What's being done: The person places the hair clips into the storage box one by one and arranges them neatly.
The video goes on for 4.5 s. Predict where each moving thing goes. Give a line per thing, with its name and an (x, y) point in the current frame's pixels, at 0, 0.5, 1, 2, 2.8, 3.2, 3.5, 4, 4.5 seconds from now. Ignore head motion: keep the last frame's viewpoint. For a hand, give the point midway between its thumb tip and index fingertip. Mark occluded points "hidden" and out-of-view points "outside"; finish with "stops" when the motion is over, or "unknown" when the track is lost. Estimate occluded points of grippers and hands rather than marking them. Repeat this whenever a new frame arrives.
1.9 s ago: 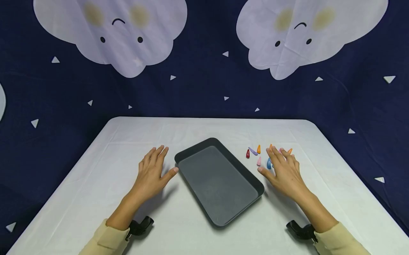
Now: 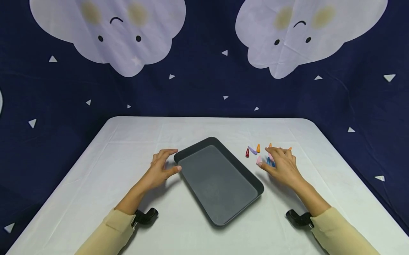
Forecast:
right hand: (264, 156) (263, 156) (264, 156) (260, 160) (260, 160) (259, 160) (259, 160) (259, 160) (255, 154)

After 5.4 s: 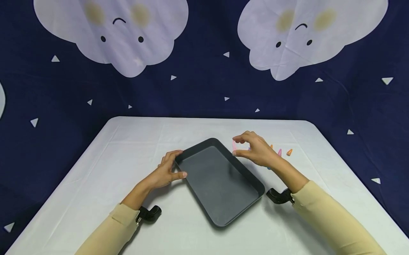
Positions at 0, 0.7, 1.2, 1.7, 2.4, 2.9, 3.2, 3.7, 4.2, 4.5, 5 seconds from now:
light pink hair clip: (235, 145) (209, 152) (200, 159) (194, 167) (191, 175) (190, 177) stops
right hand: (234, 147) (208, 154) (199, 160) (194, 170) (190, 176) (189, 179) (189, 180) (189, 180) (190, 177) (192, 172) (201, 158)

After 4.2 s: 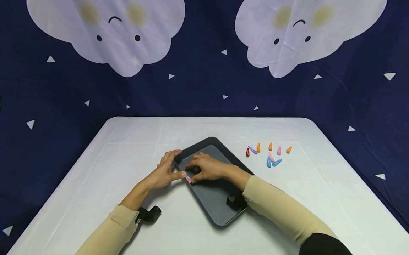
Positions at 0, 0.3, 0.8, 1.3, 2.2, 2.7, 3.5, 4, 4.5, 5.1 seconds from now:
right hand: (189, 176) (191, 172) (200, 157) (218, 146) (248, 137) (256, 140) (259, 145) stops

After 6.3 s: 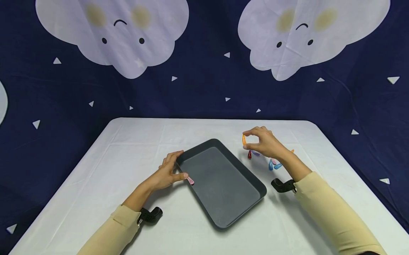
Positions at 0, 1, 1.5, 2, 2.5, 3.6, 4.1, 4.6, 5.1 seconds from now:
orange hair clip: (244, 140) (213, 149) (202, 160) (197, 167) (194, 172) (193, 176) stops
right hand: (244, 140) (213, 150) (201, 161) (196, 168) (194, 173) (193, 178) (192, 178) (192, 178) (193, 173)

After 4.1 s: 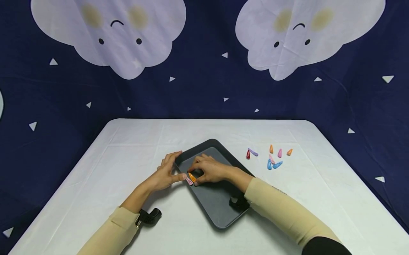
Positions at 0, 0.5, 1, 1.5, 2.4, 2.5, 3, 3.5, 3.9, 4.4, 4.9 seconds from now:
right hand: (191, 179) (191, 179) (192, 174) (197, 163) (219, 146) (222, 145) (238, 143) (246, 147) (247, 151) (248, 153) (248, 154)

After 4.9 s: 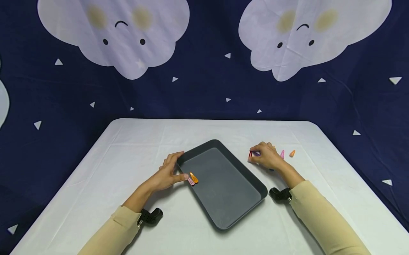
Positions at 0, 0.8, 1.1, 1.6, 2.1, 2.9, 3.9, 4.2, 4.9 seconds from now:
red hair clip: (251, 154) (251, 154) (251, 154) (251, 153) (248, 145) (229, 146) (201, 161) (197, 165) (196, 171)
right hand: (250, 155) (251, 155) (251, 155) (251, 153) (247, 146) (228, 148) (200, 163) (196, 167) (195, 173)

